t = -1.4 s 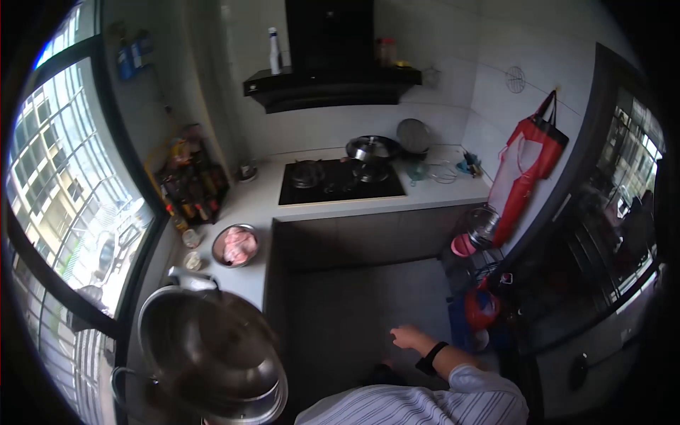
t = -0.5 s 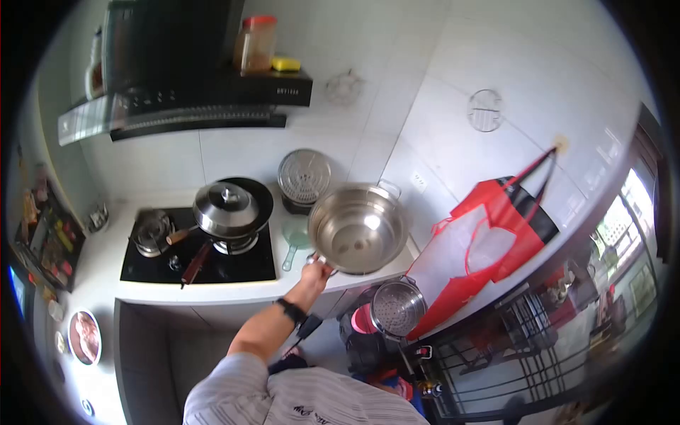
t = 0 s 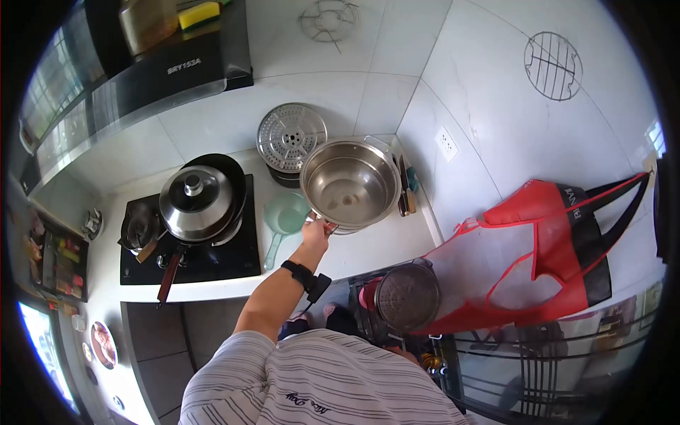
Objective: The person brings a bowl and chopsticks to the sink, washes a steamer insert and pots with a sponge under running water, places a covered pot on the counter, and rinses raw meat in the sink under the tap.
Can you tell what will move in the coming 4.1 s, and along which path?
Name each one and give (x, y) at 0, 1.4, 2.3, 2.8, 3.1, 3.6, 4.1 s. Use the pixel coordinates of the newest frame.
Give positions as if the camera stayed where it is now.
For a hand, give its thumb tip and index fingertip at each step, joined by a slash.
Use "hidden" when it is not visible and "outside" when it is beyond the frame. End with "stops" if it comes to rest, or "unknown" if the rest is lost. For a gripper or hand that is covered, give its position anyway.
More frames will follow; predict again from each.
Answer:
large steel pot: (351, 185) (354, 199) stops
domed steel lid: (195, 201) (195, 201) (275, 163) (357, 181) (362, 179) (353, 174) (353, 174)
perforated steel steamer insert: (408, 296) (408, 296) (408, 296) (409, 297) (404, 300) (403, 308) (318, 358)
left hand: (327, 225)/(320, 206) (143, 250)/(136, 238) (267, 145)/(262, 124) (364, 168)/(360, 151) (370, 168)/(365, 149) (308, 274)/(313, 254) outside
right hand: (384, 360)/(385, 350) (327, 247)/(322, 232) (380, 339)/(380, 336) (411, 326)/(408, 328) (402, 332)/(407, 329) (411, 338)/(409, 337) (339, 388)/(341, 388)

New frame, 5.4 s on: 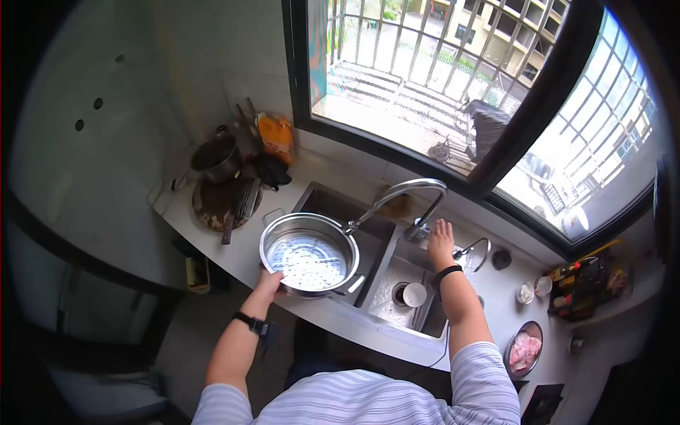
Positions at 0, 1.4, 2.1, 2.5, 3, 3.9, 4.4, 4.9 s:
perforated steel steamer insert: (309, 254) (339, 256) stops
shallow steel bowl: (523, 350) (523, 350) (526, 348) (513, 351) (479, 342) stops
raw meat piece: (526, 345) (526, 345) (526, 345) (519, 347) (487, 340) (370, 273) (337, 258) (334, 259)
raw meat piece: (520, 359) (520, 359) (520, 359) (520, 359) (520, 359) (520, 359) (520, 359) (477, 340)
left hand: (287, 274)/(284, 265) (333, 233)/(336, 227) (337, 240)/(335, 235) (373, 276)/(372, 267) (428, 290)/(430, 282) (360, 249)/(369, 256) (331, 231)/(336, 235) (354, 238)/(355, 233)
right hand: (432, 238)/(435, 224) (418, 307)/(421, 301) (531, 354)/(535, 362) (522, 346)/(529, 348) (507, 341)/(509, 332) (382, 246)/(380, 243) (379, 251)/(380, 249) (485, 334)/(493, 336)

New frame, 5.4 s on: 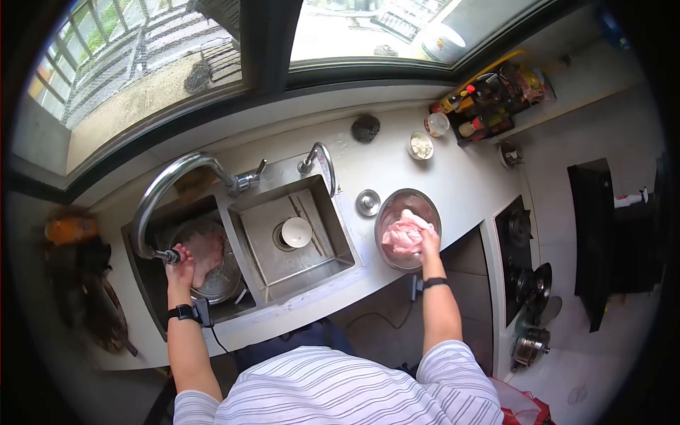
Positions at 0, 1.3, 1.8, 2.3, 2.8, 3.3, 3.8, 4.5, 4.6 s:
raw meat piece: (406, 234) (217, 268) stops
small metal inner pot: (67, 294) (67, 294) (67, 294) (67, 294) (67, 294) (67, 294) (67, 294) (75, 302) (87, 300)
wooden rice spoon: hidden hidden hidden hidden hidden (69, 301) (69, 301) (74, 307) (85, 307)
left hand: (177, 248)/(177, 244) (179, 241)/(183, 238) (187, 247)/(187, 247) (182, 244)/(190, 247) (205, 233)/(207, 228) (180, 269)/(182, 263) (75, 315)/(83, 313) (82, 339)/(83, 331) (90, 336)/(92, 332)
right hand: (422, 230)/(420, 224) (184, 234)/(179, 238) (185, 241)/(178, 245) (193, 249)/(192, 252) (188, 244)/(185, 247) (187, 247)/(185, 250) (200, 269)/(201, 255) (186, 284)/(186, 273) (183, 267)/(189, 249)

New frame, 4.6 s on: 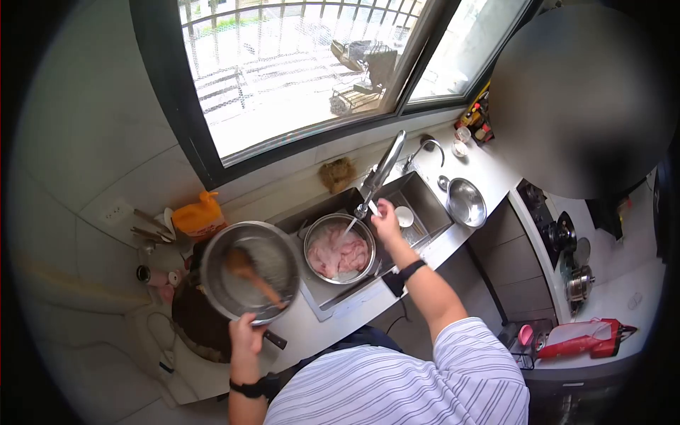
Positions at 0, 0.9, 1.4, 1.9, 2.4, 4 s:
small metal inner pot: (251, 272) (373, 234) (411, 206) (398, 209) stops
wooden rice spoon: (253, 275) (380, 229) (416, 210) (398, 210) stops
left hand: (252, 313)/(255, 308) (374, 262)/(369, 258) (347, 233)/(345, 228) (351, 224)/(353, 221) (326, 256)/(319, 251) (444, 270)/(447, 260)
right hand: (372, 216)/(379, 199) (400, 222)/(397, 205) (427, 222)/(425, 221) (416, 220)/(420, 220) (408, 207)/(402, 202) (498, 355)/(495, 356)

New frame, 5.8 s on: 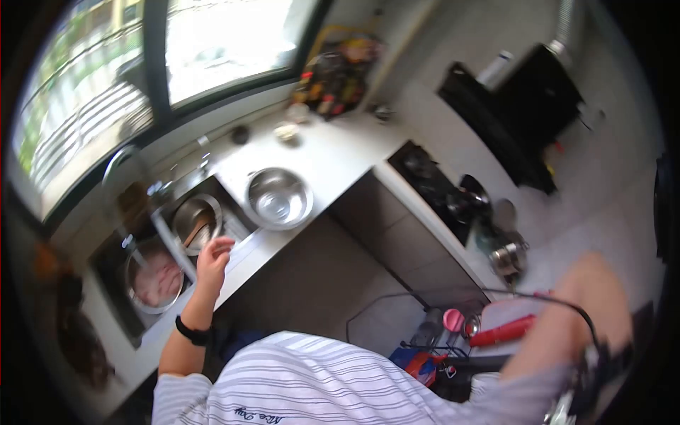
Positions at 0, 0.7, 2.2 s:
left hand: (226, 258)/(232, 244) (297, 202)/(299, 195) (357, 119)/(351, 116)

